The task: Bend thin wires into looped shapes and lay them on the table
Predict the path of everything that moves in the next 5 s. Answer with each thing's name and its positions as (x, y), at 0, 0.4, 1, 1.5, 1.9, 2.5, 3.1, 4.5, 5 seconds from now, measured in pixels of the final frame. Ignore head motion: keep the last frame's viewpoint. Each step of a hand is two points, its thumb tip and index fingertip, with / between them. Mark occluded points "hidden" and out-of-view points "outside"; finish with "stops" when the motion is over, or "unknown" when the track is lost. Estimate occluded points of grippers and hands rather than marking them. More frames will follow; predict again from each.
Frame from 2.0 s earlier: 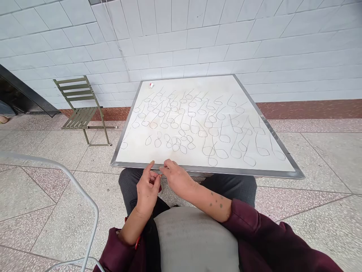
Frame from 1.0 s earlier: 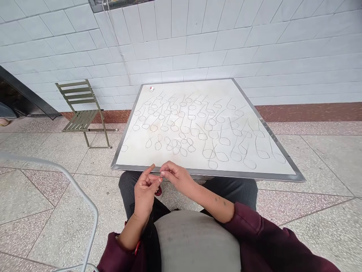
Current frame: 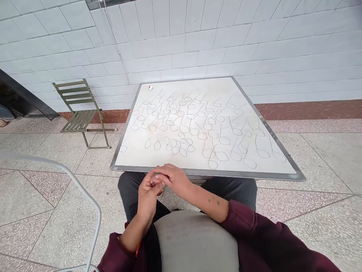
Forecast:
thin wire loop: (155, 176) (155, 178) (157, 178) (157, 175) (159, 175) (157, 175) (158, 176) (154, 164) (137, 152)
left hand: (164, 181)/(159, 169) (154, 176)/(146, 166) (154, 176)/(145, 166) (156, 172)/(146, 163) (157, 173)/(147, 163) (157, 175)/(149, 163) (157, 177)/(150, 165) (154, 176)/(148, 166) (141, 160)/(140, 154)
right hand: (159, 175)/(152, 172) (157, 183)/(158, 177) (157, 188)/(157, 176) (158, 184)/(156, 174) (160, 184)/(155, 174) (159, 185)/(154, 173) (163, 182)/(158, 174) (160, 175)/(157, 167) (161, 171)/(158, 167)

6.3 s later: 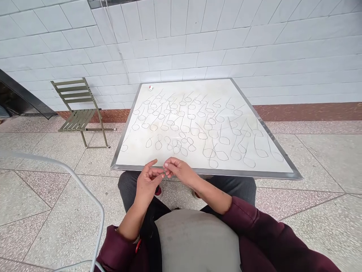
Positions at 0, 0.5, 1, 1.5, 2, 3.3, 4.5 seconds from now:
thin wire loop: (164, 171) (165, 171) (164, 173) (163, 173) (162, 174) (161, 173) (140, 145)
left hand: (164, 174)/(157, 161) (164, 175)/(160, 163) (165, 177)/(158, 164) (163, 176)/(157, 164) (164, 177)/(157, 163) (160, 177)/(155, 167) (136, 150)/(134, 144)
right hand: (164, 164)/(165, 168) (165, 165)/(165, 170) (163, 168)/(164, 171) (162, 168)/(163, 171) (161, 172)/(162, 174) (162, 169)/(159, 173) (143, 136)/(142, 139)

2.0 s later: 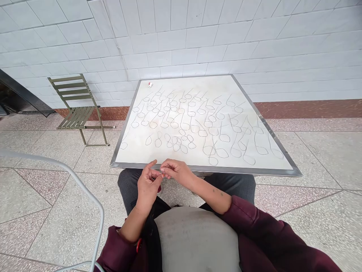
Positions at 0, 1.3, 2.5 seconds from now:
thin wire loop: (161, 172) (161, 171) (139, 143)
left hand: (163, 174)/(157, 161) (160, 175)/(155, 164) (135, 148)/(133, 141)
right hand: (161, 170)/(161, 172) (162, 166)/(159, 171) (143, 134)/(141, 136)

